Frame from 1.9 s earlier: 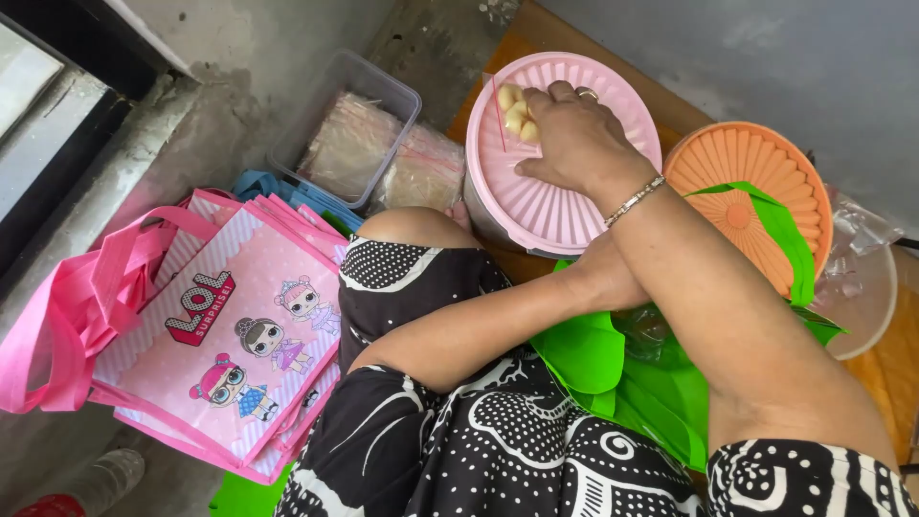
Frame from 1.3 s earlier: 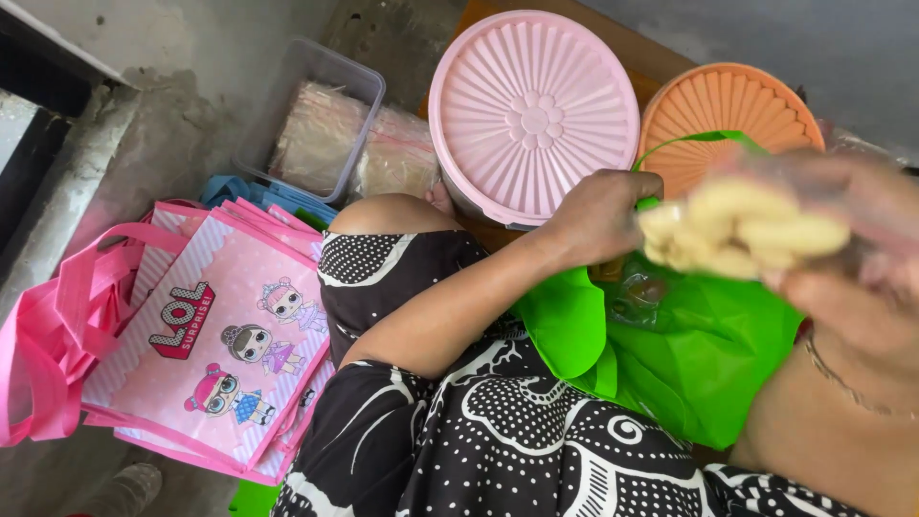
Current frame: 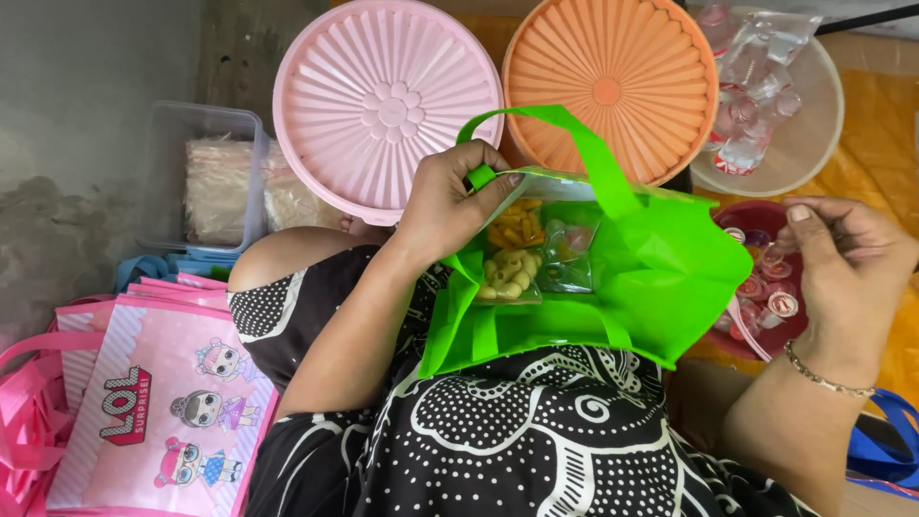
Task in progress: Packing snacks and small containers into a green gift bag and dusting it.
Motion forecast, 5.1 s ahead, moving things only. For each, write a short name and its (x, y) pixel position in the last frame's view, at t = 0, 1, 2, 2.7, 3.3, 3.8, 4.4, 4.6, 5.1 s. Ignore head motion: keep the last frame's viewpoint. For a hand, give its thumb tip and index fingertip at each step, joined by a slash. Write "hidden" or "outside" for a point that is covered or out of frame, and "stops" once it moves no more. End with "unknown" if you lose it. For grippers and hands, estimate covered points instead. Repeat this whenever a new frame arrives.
green gift bag: (589, 273) (608, 276) (597, 284) (577, 293) (576, 278) (581, 268) (589, 270) (596, 272) (595, 277)
small water bottle with red label: (744, 148) (746, 116) (800, 203) (554, 272) (546, 282) (545, 278) (547, 281) stops
left hand: (516, 176)/(507, 180) (542, 188)/(533, 191) (545, 177)/(537, 177) (529, 182)/(525, 181) (527, 190)/(525, 189) (539, 214)/(546, 202) (548, 280)/(575, 235) (558, 285)/(570, 257) (550, 274)/(531, 280)
right hand: (798, 207)/(795, 201) (717, 154)/(774, 107) (775, 283)/(785, 208) (576, 288)/(561, 261) (564, 298)/(557, 263) (565, 296)/(554, 272) (557, 347)/(550, 312) (582, 362)/(560, 327) (606, 365)/(574, 337)

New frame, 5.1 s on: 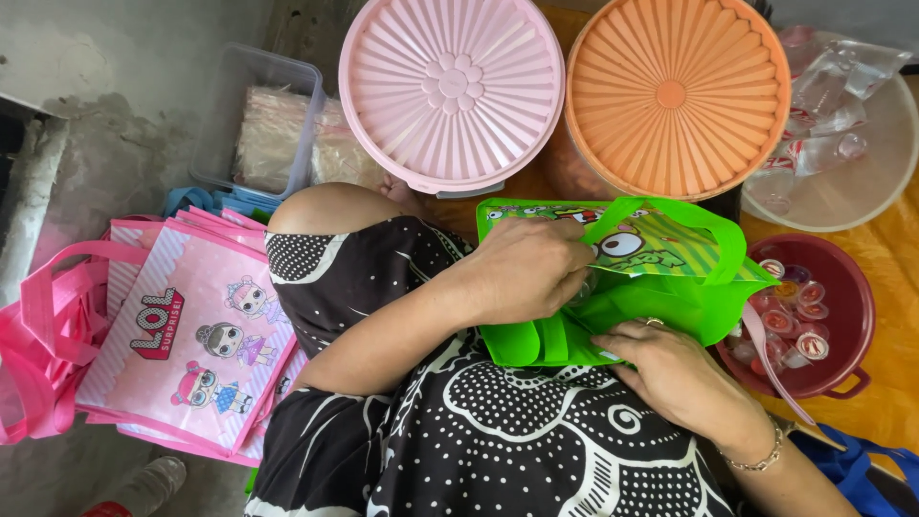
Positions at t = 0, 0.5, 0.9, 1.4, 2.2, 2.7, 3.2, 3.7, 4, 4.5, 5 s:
green gift bag: (625, 284) (623, 286) (617, 281) (602, 308) (594, 301) (583, 297) (582, 290) (582, 288) (585, 286) (602, 289) (622, 311)
left hand: (582, 272)/(562, 275) (582, 259)/(565, 263) (575, 245)/(557, 255) (574, 248)/(559, 250) (569, 254)/(586, 247) (581, 287)/(622, 279) (574, 318)/(624, 306) (578, 320)/(589, 319) (582, 315)/(591, 318) (591, 313)/(577, 300) (610, 312)/(612, 295)
right hand: (619, 375)/(591, 342) (581, 372)/(576, 332) (539, 369)/(556, 360) (637, 449)/(639, 452) (619, 368)/(606, 344) (618, 315)/(612, 309) (630, 315)/(625, 312) (619, 317)/(627, 320) (618, 311)/(634, 300) (632, 300)/(648, 313) (638, 298)/(640, 298)

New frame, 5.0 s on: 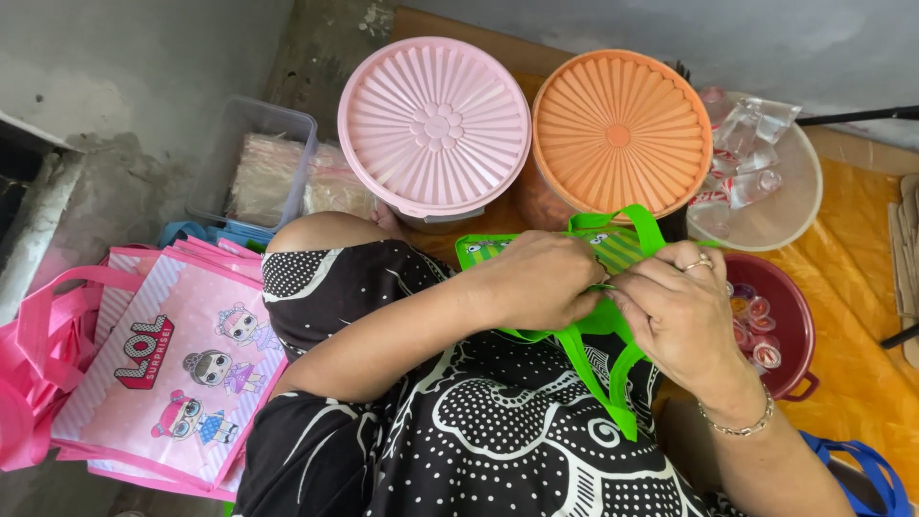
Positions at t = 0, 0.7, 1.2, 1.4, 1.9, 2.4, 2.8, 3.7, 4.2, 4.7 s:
green gift bag: (603, 266) (795, 142) (666, 83) (637, 71) (675, 10) (654, 120) (645, 128) (612, 107) (628, 106) (652, 110)
left hand: (592, 295)/(592, 285) (584, 178)/(540, 87) (573, 313)/(567, 286) (551, 295)/(544, 268) (596, 220)/(565, 196) (560, 111)/(556, 109) (578, 134)/(578, 122) (586, 191)/(643, 169) (600, 164)/(641, 132) (642, 34)/(655, 20)
right hand: (614, 286)/(615, 287) (878, 42)/(899, 33) (725, 72)/(743, 36) (723, 73)/(745, 27) (855, 107)/(865, 94) (785, 186)/(836, 126) (661, 204)/(667, 187) (590, 13)/(688, 31) outside (660, 15)/(661, 27)

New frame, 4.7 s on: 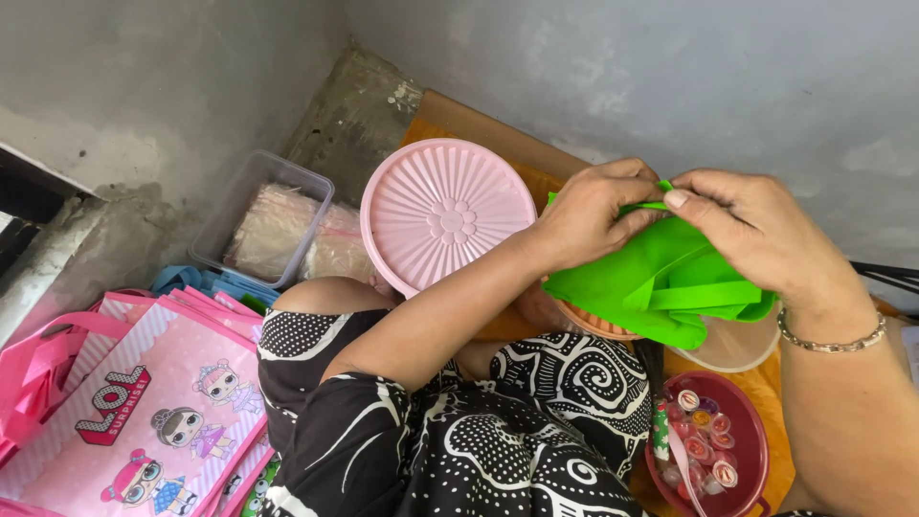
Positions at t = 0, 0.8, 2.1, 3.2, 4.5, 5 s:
green gift bag: (653, 273) (654, 256) (680, 272) (659, 287) (634, 284) (631, 269)
left hand: (652, 212)/(664, 204) (593, 270)/(576, 256) (655, 237)/(641, 167) (755, 202)/(759, 209) (750, 212)/(747, 203) (747, 183)/(750, 170)
right hand: (668, 204)/(667, 207) (669, 196)/(673, 196) (735, 318)/(779, 240) (761, 287)/(743, 296) (731, 225)/(750, 220) (675, 267)/(688, 250)

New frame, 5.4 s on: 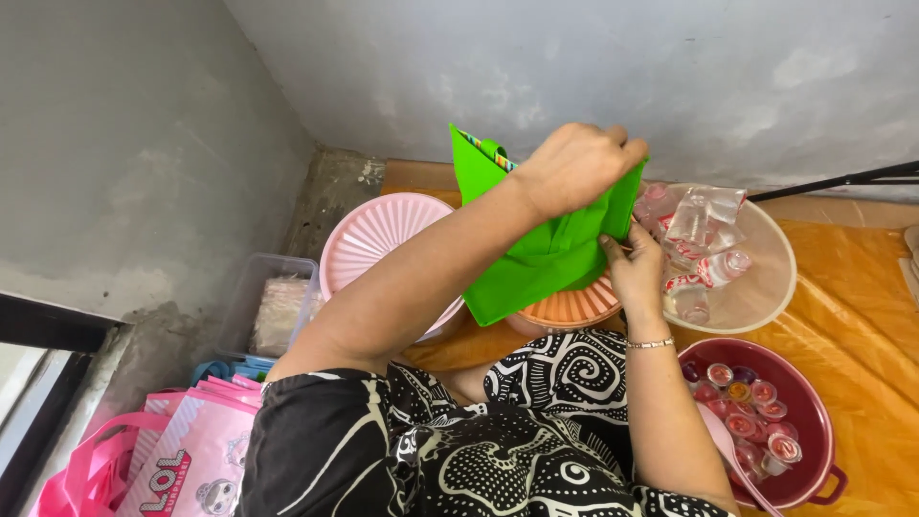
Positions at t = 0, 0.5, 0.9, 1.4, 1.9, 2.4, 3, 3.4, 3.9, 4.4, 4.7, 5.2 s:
green gift bag: (538, 237) (547, 232) (539, 234) (537, 228) (563, 245) (554, 199) (561, 210) (549, 230) (590, 218) (555, 215) (519, 217) (508, 219)
dark feather duster: (635, 324) (635, 324) (635, 324) (635, 324) (635, 324) (635, 324) (651, 335) (667, 317) (504, 242) (504, 258) (654, 194) (607, 195)
left hand: (630, 171)/(625, 154) (471, 238)/(439, 124) (477, 228)/(467, 181) (480, 179)/(464, 174) (491, 216)/(496, 178) (478, 181)/(482, 180) (485, 187)/(486, 196) (513, 226)/(502, 224) (492, 209)/(506, 207) (464, 182)/(483, 186) (455, 189)/(469, 191) (456, 198)/(467, 192)
right hand: (601, 233)/(606, 222) (610, 239)/(631, 193) (605, 197)/(604, 157) (598, 174)/(598, 152) (661, 89)/(659, 67) (741, 162)/(746, 130) (659, 369)/(674, 363) (689, 366)/(695, 366) (605, 363)/(608, 357) (596, 367)/(598, 359) (637, 346)/(635, 348) (615, 348)/(609, 348)

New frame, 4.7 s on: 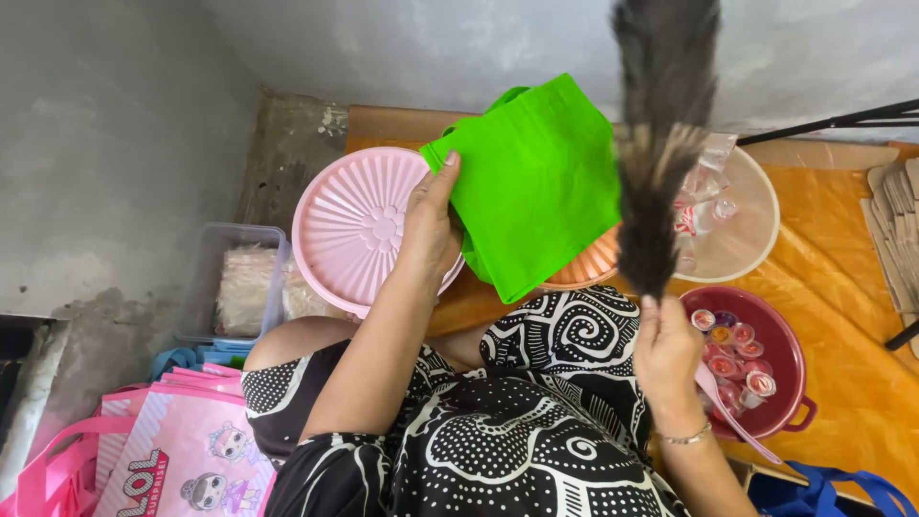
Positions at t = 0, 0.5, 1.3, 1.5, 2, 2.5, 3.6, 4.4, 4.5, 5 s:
green gift bag: (528, 184) (515, 186) (518, 192) (519, 188) (525, 193) (530, 219) (520, 230) (521, 152) (512, 154) (513, 174)
dark feather duster: (661, 151) (615, 154) (641, 176) (523, 181) (520, 185) (541, 181) (591, 186) (699, 154) (639, 170) (642, 234)
left hand: (456, 152)/(468, 154) (456, 163)/(466, 155) (454, 179)/(463, 159) (458, 203)/(454, 198) (465, 207)/(468, 190) (493, 221)/(498, 195) (548, 136)/(522, 126) (510, 82)/(545, 78) (508, 81)/(544, 72) (527, 127)/(513, 107)
right hand: (640, 311)/(636, 313) (624, 318)/(616, 317) (661, 297)/(662, 280) (609, 328)/(604, 299) (605, 334)/(601, 310) (612, 326)/(609, 319) (624, 319)/(617, 306) (681, 341)/(667, 342) (674, 351)/(668, 335) (709, 387)/(698, 381)

